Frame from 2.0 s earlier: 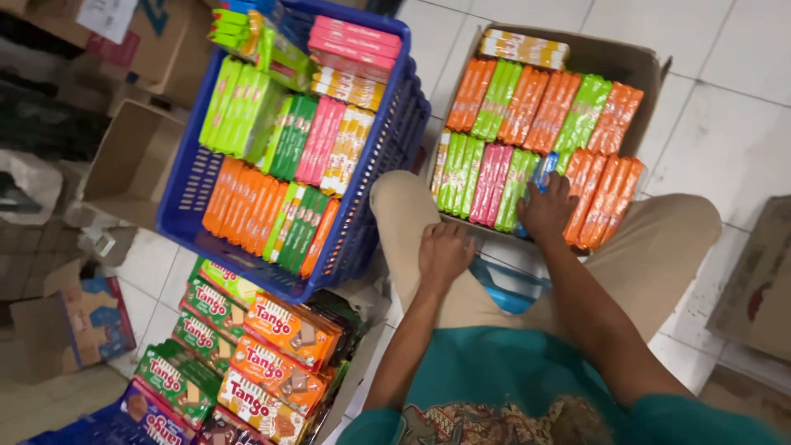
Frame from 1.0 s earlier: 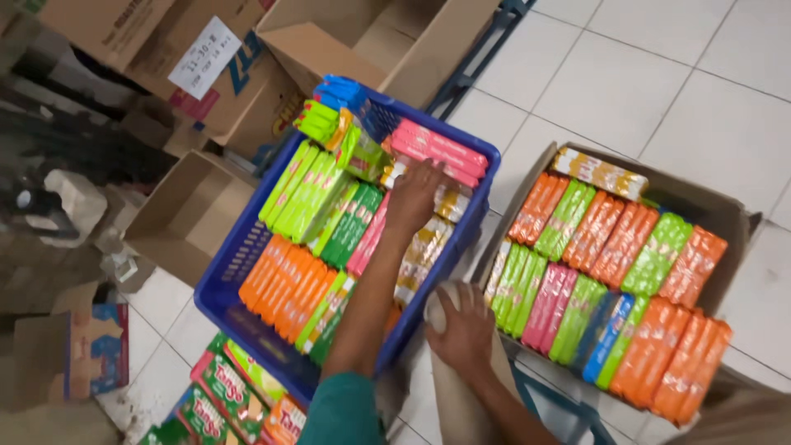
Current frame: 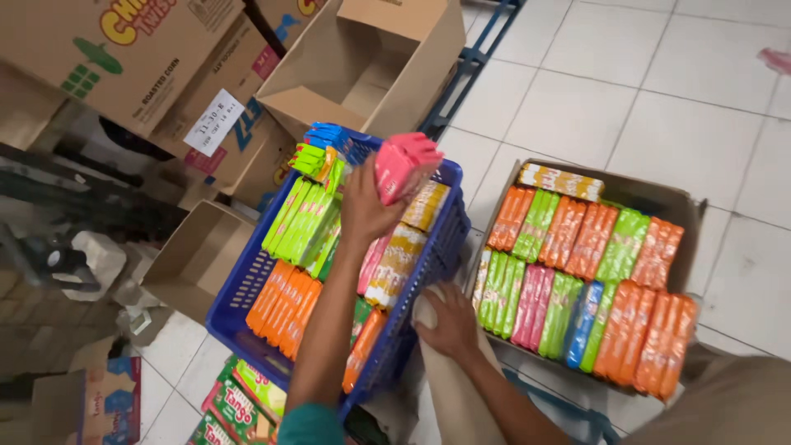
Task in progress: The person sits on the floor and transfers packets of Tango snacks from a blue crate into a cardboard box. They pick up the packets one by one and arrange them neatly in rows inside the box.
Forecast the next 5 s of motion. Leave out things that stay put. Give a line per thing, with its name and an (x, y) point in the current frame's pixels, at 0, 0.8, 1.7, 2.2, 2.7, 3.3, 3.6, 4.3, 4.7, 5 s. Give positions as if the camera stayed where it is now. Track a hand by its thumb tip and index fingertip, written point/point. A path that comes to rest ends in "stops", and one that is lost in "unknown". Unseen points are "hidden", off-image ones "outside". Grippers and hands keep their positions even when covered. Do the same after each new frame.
stack of pink wafer packets: (404, 168) (556, 316) (573, 314) stops
stack of lime green Tango packets: (305, 225) (305, 225) (305, 225) (305, 225) (314, 223) (316, 277) (442, 323) (541, 297) (544, 299) (535, 303)
left hand: (406, 206)/(375, 157) (499, 369)/(482, 333) (490, 354)/(485, 342) (319, 262)/(302, 245) (316, 242)/(292, 221) (319, 306)/(282, 285) (440, 352)/(415, 319) (489, 346)/(480, 339) stops
right hand: (417, 327)/(422, 290) (545, 326)/(577, 290) (512, 313)/(529, 286) (374, 310)/(382, 306) (372, 304)/(374, 306) (374, 303)/(364, 274) (452, 351)/(476, 285) (518, 307)/(530, 279) (519, 306)/(534, 282) (501, 302)/(519, 277)

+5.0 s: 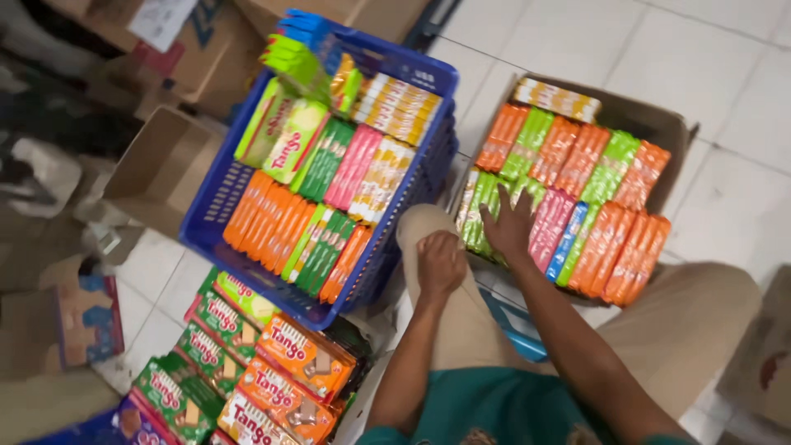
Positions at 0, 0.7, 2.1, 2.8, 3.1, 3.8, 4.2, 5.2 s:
lime green Tango packet: (295, 141) (292, 132) (458, 207) (489, 210) (492, 204) stops
lime green Tango packet: (263, 122) (263, 122) (263, 122) (263, 122) (263, 122) (263, 122) (261, 110) (465, 233)
left hand: (465, 246)/(463, 241) (298, 160)/(280, 139) (475, 258)/(478, 221) (447, 264)/(427, 233) (446, 260)/(427, 232) (296, 178)/(289, 167) (243, 121)/(236, 106) (413, 215)/(415, 211)
right hand: (481, 209)/(501, 185) (351, 212)/(359, 213) (467, 224)/(462, 208) (471, 240)/(481, 225) (453, 210)/(458, 203) (338, 193)/(370, 196) (335, 190)/(360, 189) (436, 212)/(414, 199)

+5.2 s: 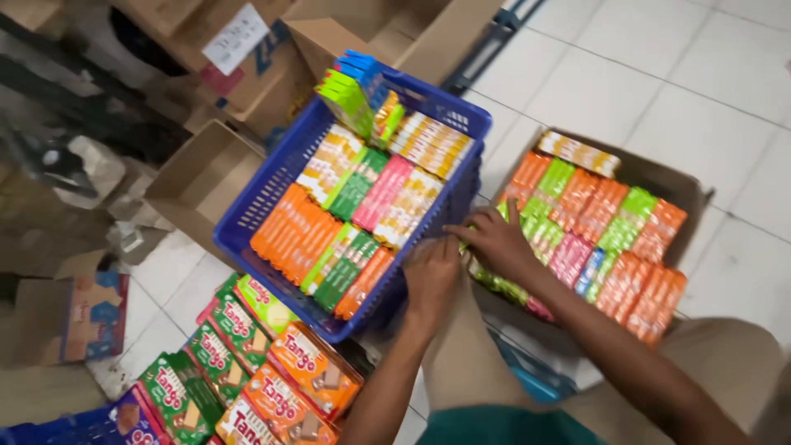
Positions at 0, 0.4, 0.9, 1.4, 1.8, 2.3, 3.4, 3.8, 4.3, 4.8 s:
lime green Tango packet: (494, 274) (513, 240) (510, 255) (509, 246) (509, 239) stops
lime green Tango packet: (391, 125) (391, 125) (391, 125) (391, 125) (391, 125) (390, 125) (460, 225) (502, 244) (495, 250) (495, 240)
left hand: (452, 249)/(455, 245) (471, 293)/(459, 274) (473, 287)/(467, 266) (475, 285)/(471, 272) (405, 197)/(403, 191) (392, 141)/(378, 129) (478, 240)/(431, 216) (470, 284)/(456, 267) (476, 275)/(457, 259) (457, 273)/(454, 262)
right hand: (472, 250)/(453, 234) (517, 244)/(503, 241) (508, 271)/(493, 261) (475, 234)/(466, 213) (432, 252)/(420, 222) (429, 245)/(409, 218) (492, 256)/(482, 227) (510, 241)/(493, 239) (494, 251)/(485, 251) (475, 217)/(472, 193)

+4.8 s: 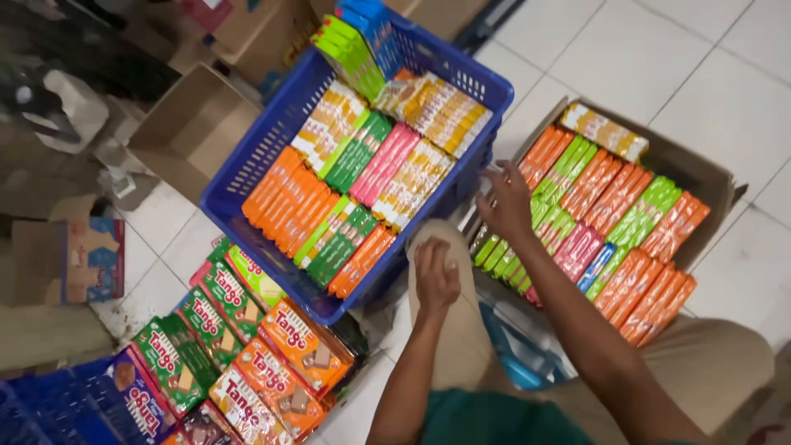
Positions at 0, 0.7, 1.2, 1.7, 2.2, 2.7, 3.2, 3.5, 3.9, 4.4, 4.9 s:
yellow and white Tango packet: (400, 95) (390, 86) (382, 79) (438, 215) (492, 221) (494, 226) (495, 219) (493, 219) (490, 217) (551, 173) (602, 231)
left hand: (454, 260)/(453, 246) (408, 115)/(403, 74) (389, 95)/(372, 83) (431, 239)/(387, 233) (454, 275)/(442, 261) (462, 266)/(445, 251) (465, 263)/(447, 248) (467, 265)/(448, 249) (467, 265)/(448, 250) (470, 264)/(449, 247) (477, 265)/(456, 246)
right hand: (479, 198)/(479, 172) (414, 204)/(417, 194) (407, 203)/(410, 181) (463, 244)/(453, 228) (510, 222)/(491, 211) (481, 239)/(484, 227) (471, 234)/(478, 224) (467, 255)/(474, 233) (478, 242)/(473, 226) (554, 179)/(546, 166) (593, 234)/(591, 217)

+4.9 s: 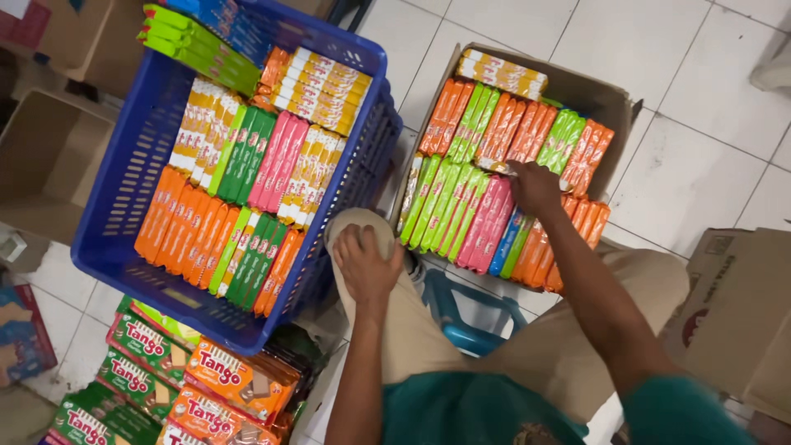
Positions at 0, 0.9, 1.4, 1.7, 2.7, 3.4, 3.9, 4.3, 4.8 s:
yellow and white Tango packet: (519, 174) (595, 129) (628, 151) (627, 149) (612, 154) (596, 158) stops
bundle of lime green wafer packets: (200, 52) (200, 52) (200, 52) (200, 52) (200, 52) (200, 52) (200, 52) (162, 29) (316, 136)
left hand: (398, 245)/(370, 232) (400, 245)/(377, 231) (404, 242)/(382, 226) (408, 238)/(383, 223) (404, 246)/(379, 221) (296, 233)/(298, 234) (188, 50)/outside (157, 35)/outside (322, 170)/(223, 107)
right hand: (509, 181)/(505, 164) (602, 146)/(611, 132) (621, 164)/(640, 158) (612, 172)/(643, 133) (583, 160)/(616, 142) (304, 221)/(296, 204) (284, 216)/(289, 215) (273, 213)/(270, 211) (345, 244)/(408, 183)

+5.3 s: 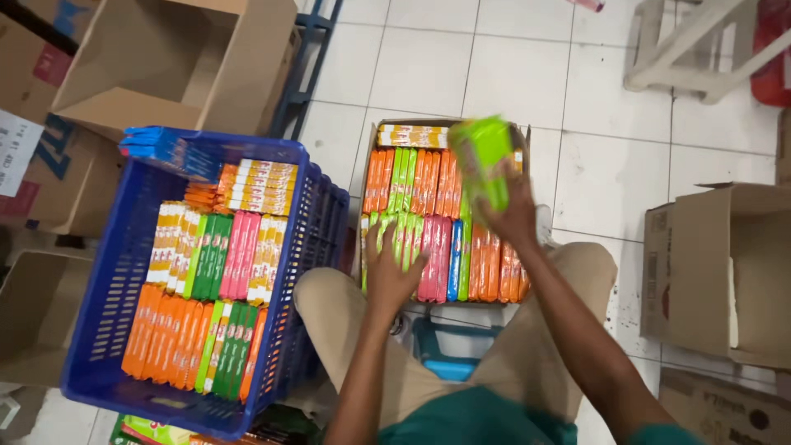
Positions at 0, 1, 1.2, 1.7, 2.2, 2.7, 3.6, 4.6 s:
bundle of lime green wafer packets: (484, 163) (527, 178) stops
bundle of blue wafer packets: (169, 152) (169, 152) (169, 152) (169, 152) (168, 147) (129, 144) (462, 181) (500, 175)
left hand: (431, 261)/(397, 227) (393, 290)/(383, 289) (385, 295)/(380, 287) (204, 247)/(182, 238) (175, 149)/(126, 132) (139, 149)/(70, 124) (381, 288)/(351, 260) (394, 282)/(370, 276)
right hand: (477, 202)/(502, 161) (485, 188)/(508, 166) (416, 212)/(427, 184) (260, 269)/(272, 263) (245, 267)/(261, 267) (241, 269)/(244, 225) (455, 214)/(472, 178) (455, 191)/(479, 166)

